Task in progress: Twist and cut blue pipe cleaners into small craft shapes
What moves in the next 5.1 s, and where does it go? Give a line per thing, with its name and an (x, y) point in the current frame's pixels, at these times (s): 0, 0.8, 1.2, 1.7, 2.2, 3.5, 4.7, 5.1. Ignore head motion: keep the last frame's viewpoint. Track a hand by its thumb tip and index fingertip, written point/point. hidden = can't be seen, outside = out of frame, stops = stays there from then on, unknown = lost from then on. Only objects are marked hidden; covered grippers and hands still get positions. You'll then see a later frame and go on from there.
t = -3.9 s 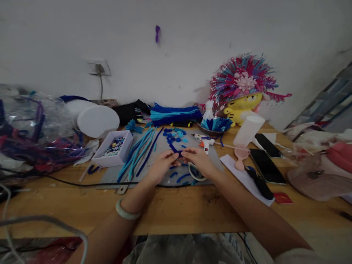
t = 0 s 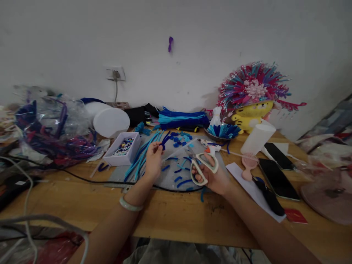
dark blue pipe cleaner: (164, 143) (178, 150) (182, 153) (184, 156) (182, 155) (182, 157) (180, 153) (188, 161)
white-handled scissors: (200, 164) (191, 168) (191, 172) (193, 172) (190, 172) (190, 173) (194, 166) (195, 173)
left hand: (163, 146)/(162, 144) (176, 152)/(175, 150) (180, 155)/(179, 155) (181, 157)/(180, 158) (181, 156)/(179, 156) (183, 156)/(179, 156) (180, 154)/(178, 150) (186, 163)/(187, 156)
right hand: (204, 153)/(195, 166) (187, 173)/(185, 172) (183, 178)/(188, 177) (186, 181)/(188, 177) (186, 183)/(188, 178) (180, 181)/(185, 177) (193, 169)/(196, 166) (190, 166)/(188, 162)

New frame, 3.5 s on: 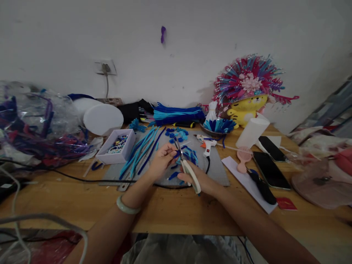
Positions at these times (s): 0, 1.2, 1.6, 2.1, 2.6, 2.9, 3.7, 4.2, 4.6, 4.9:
dark blue pipe cleaner: (178, 153) (175, 148) (184, 156) (185, 157) (185, 159) (187, 159) (187, 156) (177, 139) hidden hidden
white-handled scissors: (186, 168) (191, 162) (192, 169) stops
left hand: (179, 152)/(175, 152) (176, 149)/(174, 146) (182, 158)/(183, 151) (185, 160)/(184, 158) (187, 163)/(183, 163) (188, 162)/(186, 159) (187, 158)/(185, 165) (175, 150)/(176, 156) (177, 152)/(179, 158) (180, 153)/(181, 161)
right hand: (176, 176)/(182, 172) (189, 164)/(193, 161) (186, 162)/(184, 157) (186, 161)/(184, 160) (187, 160)/(189, 166) (189, 158)/(191, 164) (188, 158)/(189, 163) (179, 140)/(180, 142) (178, 129)/(178, 128) (175, 128)/(173, 128)

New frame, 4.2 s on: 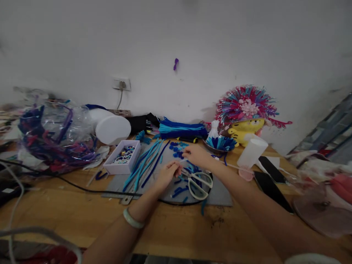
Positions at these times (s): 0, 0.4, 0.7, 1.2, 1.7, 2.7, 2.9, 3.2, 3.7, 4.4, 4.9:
dark blue pipe cleaner: (156, 164) (156, 164) (156, 164) (156, 164) (161, 145) (180, 148) (175, 144) (179, 151) (193, 167) (202, 162) (199, 165)
long translucent stick: (177, 162) (177, 162) (177, 162) (177, 162) (177, 162) (188, 161) (198, 155) (201, 147) (213, 178) (218, 185) (220, 182)
left hand: (180, 164)/(181, 170) (182, 167)/(184, 172) (185, 168)/(186, 176) (166, 162)/(167, 165) (157, 156)/(156, 159) (170, 153)/(169, 162) (170, 154)/(170, 163) (179, 153)/(183, 161) (193, 166)/(191, 177) (194, 169)/(197, 170) (198, 170)/(194, 171)
right hand: (185, 155)/(185, 157) (182, 143)/(182, 142) (178, 142)/(177, 142) (187, 145)/(187, 149) (178, 150)/(178, 152) (188, 162)/(178, 159) (186, 160)/(180, 156) (194, 171)/(187, 169) (196, 162)/(195, 166) (201, 161)/(200, 159) (201, 161)/(197, 163)

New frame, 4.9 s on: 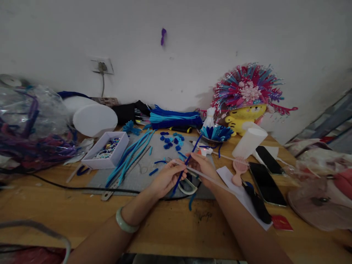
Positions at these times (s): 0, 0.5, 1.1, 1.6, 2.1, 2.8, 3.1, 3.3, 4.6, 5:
dark blue pipe cleaner: (188, 160) (144, 135) (183, 157) (182, 177) (190, 169) (215, 163) (220, 164) (216, 156) (215, 172) (189, 163)
long translucent stick: (209, 178) (158, 126) (208, 165) (208, 174) (212, 170) (187, 170) (191, 173) (192, 174) hidden (191, 173)
left hand: (186, 165)/(182, 166) (147, 143)/(146, 145) (181, 163)/(178, 165) (186, 169)/(180, 170) (184, 168)/(183, 172) (180, 164)/(184, 164) (184, 169)/(184, 173) (184, 168)/(182, 171) (180, 162)/(183, 162) (185, 170)/(188, 169)
right hand: (190, 154)/(187, 156) (186, 177)/(187, 191) (188, 164)/(182, 152) (186, 166)/(181, 166) (187, 164)/(181, 160) (187, 166)/(183, 166) (191, 161)/(186, 162) (190, 158)/(187, 158) (186, 167)/(184, 168) (190, 160)/(186, 161)

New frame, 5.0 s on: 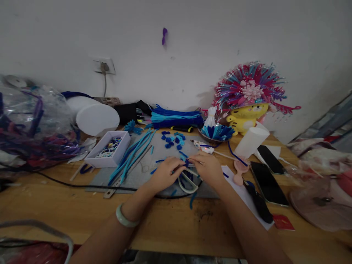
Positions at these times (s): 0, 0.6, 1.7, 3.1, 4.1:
dark blue pipe cleaner: (190, 162) (188, 152) (192, 189) (182, 143) (182, 144)
left hand: (186, 169)/(189, 168) (179, 158)/(181, 155) (184, 164)/(186, 162) (182, 161)/(184, 162) (181, 159)/(183, 161)

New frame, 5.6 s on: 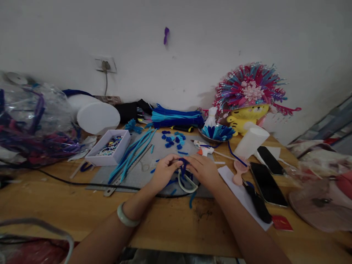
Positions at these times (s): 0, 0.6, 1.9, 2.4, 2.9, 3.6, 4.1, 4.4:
dark blue pipe cleaner: (184, 163) (193, 148) (187, 162) (188, 154) (185, 161) (187, 168) (189, 157) (191, 168)
long translucent stick: hidden (189, 170) hidden (190, 171) hidden hidden (193, 173) (196, 175)
left hand: (183, 162)/(182, 161) (183, 164)/(184, 163) (181, 160)/(181, 160) (183, 163)/(184, 162) (180, 161)/(181, 160) (181, 161)/(181, 161) (181, 162)/(183, 161) (185, 169)/(187, 167)
right hand: (187, 164)/(182, 159) (188, 160)/(186, 158) (185, 163)/(180, 159) (188, 158)/(188, 156) (190, 164)/(181, 159) (187, 163)/(181, 160) (188, 157)/(185, 157) (189, 159)/(189, 157)

